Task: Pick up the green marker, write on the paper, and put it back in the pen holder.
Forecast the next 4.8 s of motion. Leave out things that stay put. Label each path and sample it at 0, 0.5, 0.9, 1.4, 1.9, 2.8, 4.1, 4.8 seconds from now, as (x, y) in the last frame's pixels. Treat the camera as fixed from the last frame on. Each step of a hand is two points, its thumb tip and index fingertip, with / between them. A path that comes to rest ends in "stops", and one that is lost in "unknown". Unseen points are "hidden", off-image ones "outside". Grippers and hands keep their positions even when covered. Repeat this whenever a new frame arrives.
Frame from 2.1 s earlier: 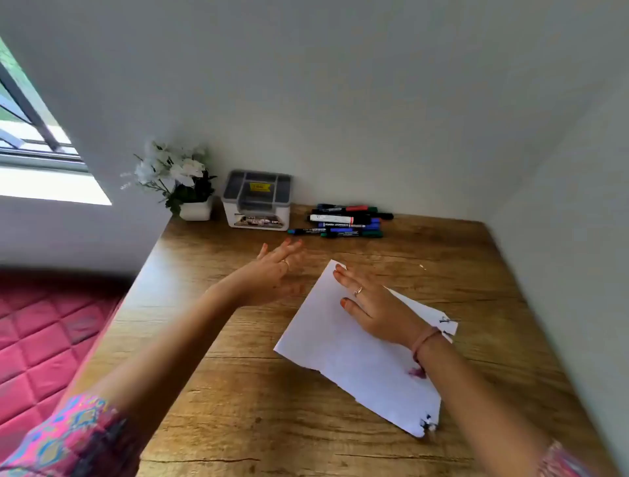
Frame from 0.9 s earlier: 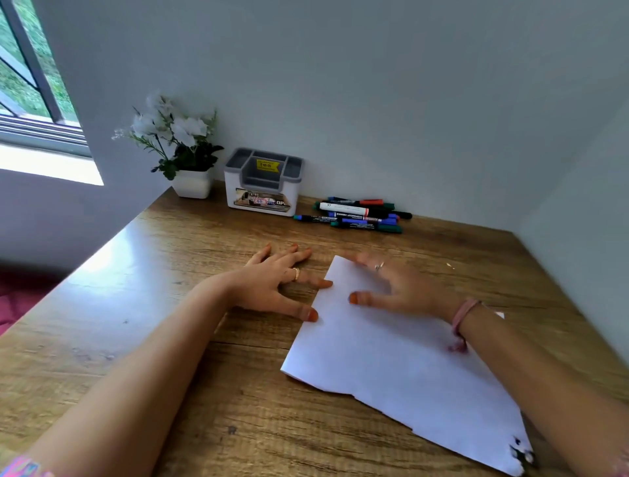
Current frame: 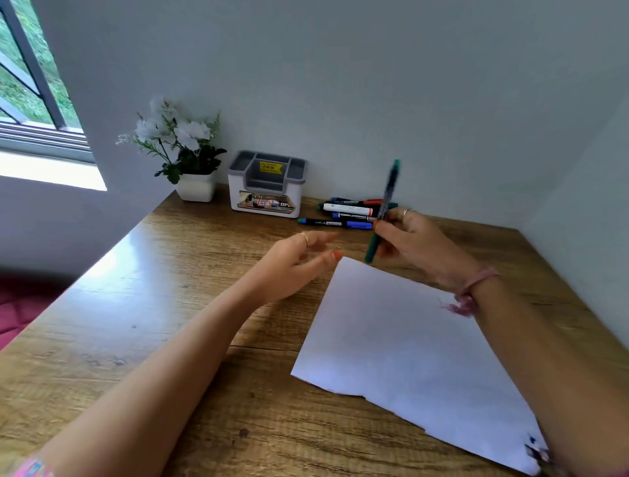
green marker: (382, 211) (369, 239) (371, 237) (381, 267) (346, 310) (341, 318) (347, 313) (345, 311)
left hand: (342, 256)/(341, 233) (354, 253)/(357, 264) (361, 245)/(360, 261) (322, 311)/(334, 271) (320, 318)/(336, 280) (316, 329)/(337, 285) stops
right hand: (375, 223)/(371, 224) (344, 255)/(338, 250) (351, 247)/(341, 242) (343, 283)/(344, 285) (319, 346)/(310, 346) (309, 350)/(303, 351) (312, 347)/(311, 349) (313, 345)/(312, 347)

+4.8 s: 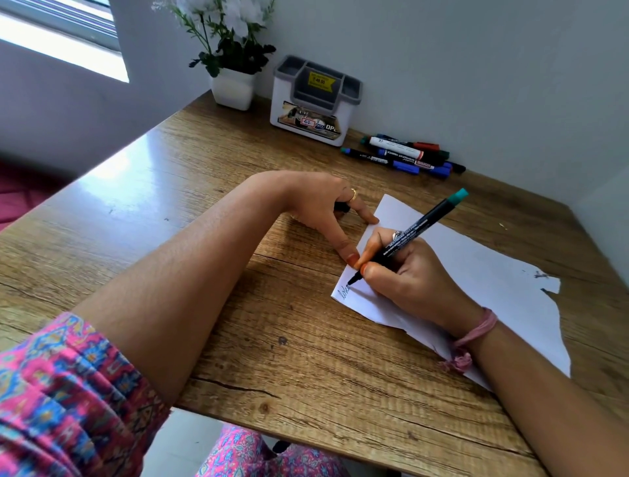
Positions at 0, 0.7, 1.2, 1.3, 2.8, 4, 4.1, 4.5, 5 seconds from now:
green marker: (408, 236) (442, 229) (431, 222) (433, 221) (400, 166) (300, 14) (301, 14) (303, 34) (301, 40)
left hand: (361, 260)/(381, 218) (347, 202)/(370, 195) (345, 198)/(358, 191) (345, 197)/(358, 190) (355, 147)/(362, 137) outside outside (307, 23)/(295, 2) (297, 11)/outside
right hand: (362, 267)/(360, 269) (414, 213)/(385, 205) (408, 209)/(407, 209) (409, 209)/(407, 208) (375, 222)/(386, 198) (366, 231)/(380, 196) (367, 229)/(380, 197) (407, 234)/(376, 197) (374, 226)/(374, 197)

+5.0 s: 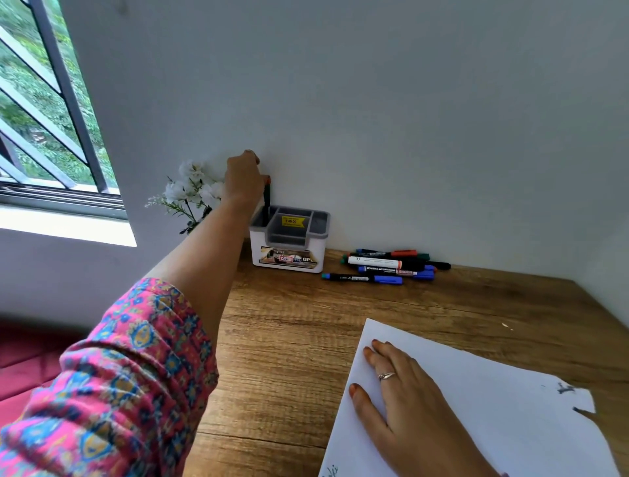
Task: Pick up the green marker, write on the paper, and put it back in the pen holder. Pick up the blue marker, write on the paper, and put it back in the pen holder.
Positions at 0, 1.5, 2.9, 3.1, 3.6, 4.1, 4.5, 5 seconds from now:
slim blue marker: (362, 278) (350, 283) (392, 339) (405, 325) (424, 314) (428, 352) (397, 382) (389, 387)
left hand: (262, 178)/(252, 163) (345, 277)/(344, 254) (396, 343)/(399, 378) (403, 338)/(401, 367) (371, 307)/(378, 340) (359, 400)/(368, 341) (352, 398)/(358, 368) (352, 423)/(367, 357)
right hand: (347, 388)/(355, 331) (352, 379)/(363, 334) (387, 333)/(373, 337) (395, 329)/(379, 332) (416, 311)/(401, 310) (394, 355)/(380, 359) (357, 424)/(346, 418) (352, 439)/(350, 431)

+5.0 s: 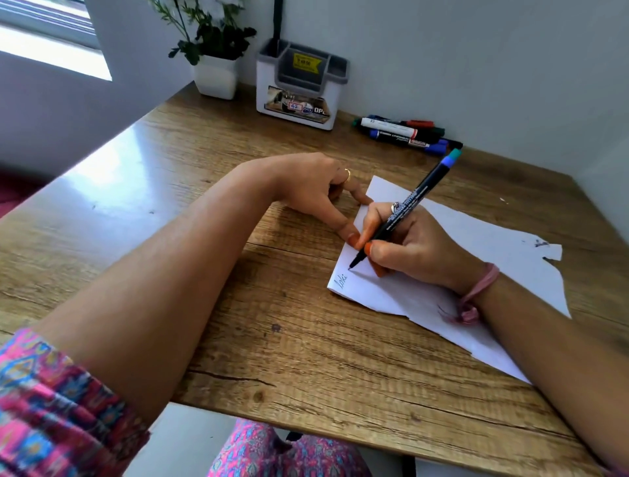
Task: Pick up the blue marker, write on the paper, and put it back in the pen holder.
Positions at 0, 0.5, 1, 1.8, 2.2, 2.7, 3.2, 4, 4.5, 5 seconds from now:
slim blue marker: (406, 208) (399, 207) (404, 205) (406, 201) (407, 200) (414, 196) (425, 196) (394, 203) (388, 205) (383, 178)
left hand: (364, 237)/(375, 202) (359, 235)/(373, 199) (364, 236)/(374, 199) (363, 236)/(374, 202) (365, 236)/(374, 204) (361, 227)/(375, 185) (332, 193)/(348, 189) (337, 209)/(357, 186) (329, 210)/(348, 190) (342, 157)/(358, 130)
right hand: (361, 249)/(361, 243) (359, 244)/(352, 242) (364, 242)/(356, 242) (363, 242)/(361, 239) (362, 238)/(362, 237) (369, 228)/(368, 229) (399, 182)/(379, 173) (367, 203)/(368, 192) (360, 214)/(360, 192) (374, 195)/(378, 166)

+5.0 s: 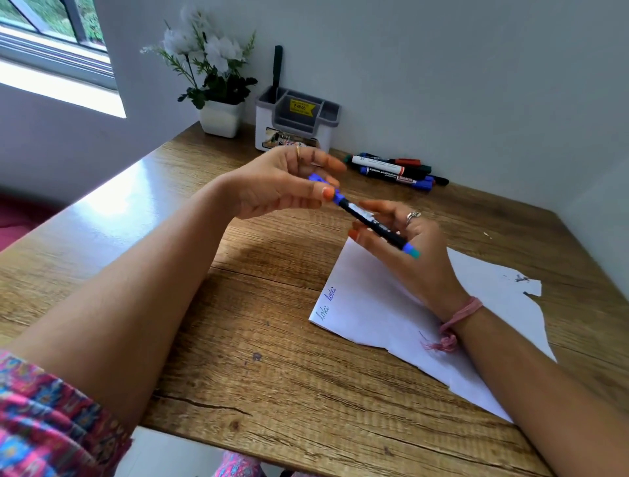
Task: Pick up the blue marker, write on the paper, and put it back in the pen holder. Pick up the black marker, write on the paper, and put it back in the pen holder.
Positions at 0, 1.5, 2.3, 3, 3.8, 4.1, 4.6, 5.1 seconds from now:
slim blue marker: (364, 215) (267, 44) (286, 77) stops
white-barreled black marker: (387, 167) (387, 167) (387, 167) (387, 167) (393, 149) (393, 107) (361, 169) (355, 202)
left hand: (326, 195)/(342, 171) (273, 11)/outside (286, 59)/(275, 28) (377, 138)/(382, 129) (367, 143)/(372, 129) (367, 123)/(365, 107) (343, 131)/(346, 128) (358, 150)/(359, 151)
right hand: (357, 230)/(361, 203) (360, 246)/(360, 232) (364, 248)/(361, 236) (362, 241)/(359, 228) (365, 235)/(361, 225) (365, 233)/(360, 219) (365, 238)/(362, 228) (378, 214)/(370, 206)

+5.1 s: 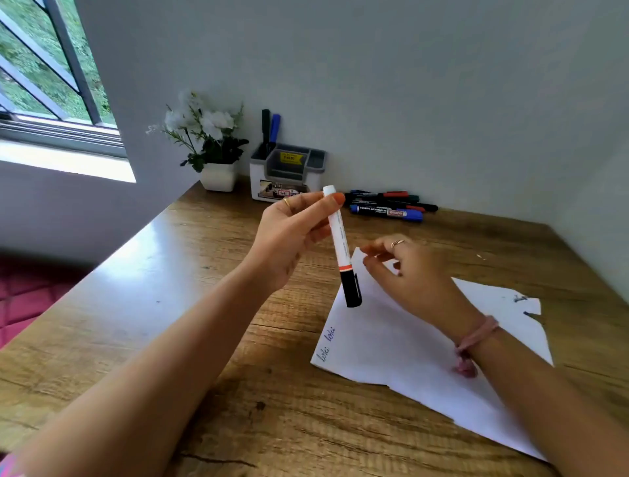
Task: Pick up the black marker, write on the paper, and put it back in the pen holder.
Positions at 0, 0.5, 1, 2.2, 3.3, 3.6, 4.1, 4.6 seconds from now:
white-barreled black marker: (342, 246) (375, 237) (386, 232) (411, 218) (381, 282) (378, 285) (378, 280) (379, 278)
left hand: (338, 200)/(339, 200) (361, 205)/(382, 255) (382, 242)/(376, 268) (351, 234)/(341, 228) (345, 311)/(355, 279) (345, 311)/(355, 280) (345, 311)/(355, 281) (347, 307)/(356, 282)
right hand: (366, 252)/(358, 245) (361, 227)/(368, 245) (369, 236)/(365, 246) (407, 207)/(390, 215) (350, 312)/(354, 301) (350, 311)/(351, 304) (352, 307)/(351, 300) (348, 306)/(353, 299)

